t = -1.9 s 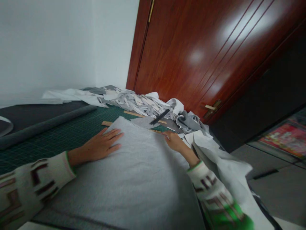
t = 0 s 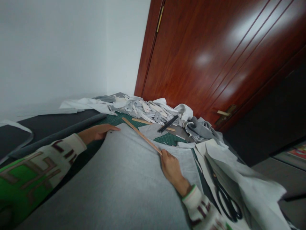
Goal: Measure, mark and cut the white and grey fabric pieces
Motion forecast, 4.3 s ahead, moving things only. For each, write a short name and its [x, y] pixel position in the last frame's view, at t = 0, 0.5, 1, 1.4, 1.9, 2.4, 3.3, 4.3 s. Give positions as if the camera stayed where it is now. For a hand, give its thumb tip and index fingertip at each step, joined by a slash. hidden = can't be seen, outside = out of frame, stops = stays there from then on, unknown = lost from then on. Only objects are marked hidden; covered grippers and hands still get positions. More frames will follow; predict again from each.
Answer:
large light grey fabric piece: hidden [132, 181] [138, 178] [140, 176] [139, 179] [136, 184] [149, 177] [149, 177]
wooden ruler: [142, 136] [144, 139] [168, 137] [173, 137] [183, 132] [161, 154] [156, 164] [151, 143]
right hand: [162, 155]/[160, 156] [164, 155]/[163, 153] [183, 152]/[183, 148] [188, 152]/[187, 152] [195, 151]/[195, 150] [184, 179]/[179, 177] [180, 190]/[179, 192] [173, 155]/[173, 152]

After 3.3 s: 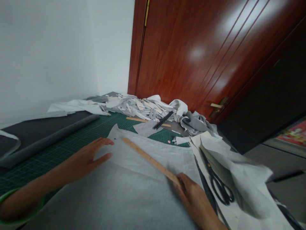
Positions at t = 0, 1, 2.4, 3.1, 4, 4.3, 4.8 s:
wooden ruler: [151, 160] [147, 142] [142, 147] [139, 145] stops
left hand: [111, 154]/[114, 145] [140, 161]/[147, 149] [136, 162]/[136, 148] [133, 160]/[132, 146] [132, 160]/[134, 146] [133, 159]/[134, 145] [134, 157]/[135, 144]
right hand: [175, 182]/[175, 184] [169, 150]/[168, 147] [169, 154]/[166, 151] [167, 152]/[166, 150] stops

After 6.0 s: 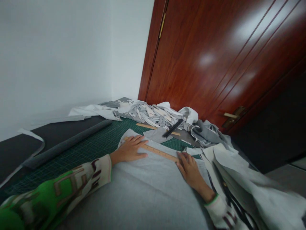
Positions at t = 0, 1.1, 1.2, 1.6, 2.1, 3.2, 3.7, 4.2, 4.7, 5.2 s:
large light grey fabric piece: [146, 190] [142, 195] stops
wooden ruler: [153, 149] [153, 162] [154, 162] [152, 163] [144, 160] [150, 162] [147, 161] [146, 155] stops
left hand: [146, 156]/[147, 142] [137, 169]/[141, 152] [138, 168]/[141, 151] [138, 169]/[141, 151] [137, 172]/[141, 151] [138, 170]/[141, 151] [137, 171]/[140, 151] [136, 167]/[136, 148] [134, 165]/[134, 149] [134, 165]/[137, 151]

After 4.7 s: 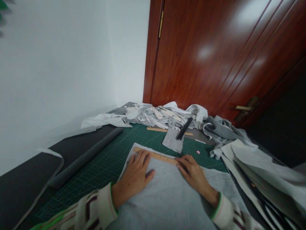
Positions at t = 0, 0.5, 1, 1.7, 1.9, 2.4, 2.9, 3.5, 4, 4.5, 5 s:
pink tailor's chalk: [198, 152] [198, 152] [198, 152] [198, 152] [198, 152] [198, 152] [198, 152] [198, 151] [198, 150] [190, 148] [149, 143]
left hand: [152, 172]/[150, 155] [153, 171]/[153, 156] [153, 171]/[152, 156] [153, 170]/[152, 155] [153, 170]/[154, 156] stops
right hand: [178, 164]/[175, 161] [179, 164]/[178, 162] [178, 164]/[178, 163] [179, 164]/[178, 162] [179, 164]/[176, 160] [179, 164]/[176, 159] [179, 163]/[177, 161] [199, 151]/[197, 151] [198, 150]/[198, 152] [188, 149]/[190, 151] [148, 144]/[149, 146]

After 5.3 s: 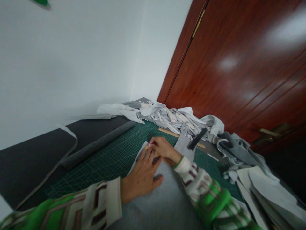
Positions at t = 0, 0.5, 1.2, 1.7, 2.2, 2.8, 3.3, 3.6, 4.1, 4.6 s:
wooden ruler: [167, 160] [165, 160] [170, 162] [169, 163] [168, 161] [171, 162] [172, 163] stops
pink tailor's chalk: [150, 145] [149, 144] [154, 147] [157, 149] [165, 154] [174, 158] [174, 159] [179, 161] [187, 166] [192, 169]
right hand: [151, 145]/[150, 148] [149, 144]/[148, 146] [154, 148]/[154, 149] [154, 149]/[157, 151] [163, 155]/[166, 157] [175, 158]/[174, 162] [176, 158]/[175, 162] [179, 161]/[179, 164] [188, 166]/[187, 168] [193, 168]/[191, 171]

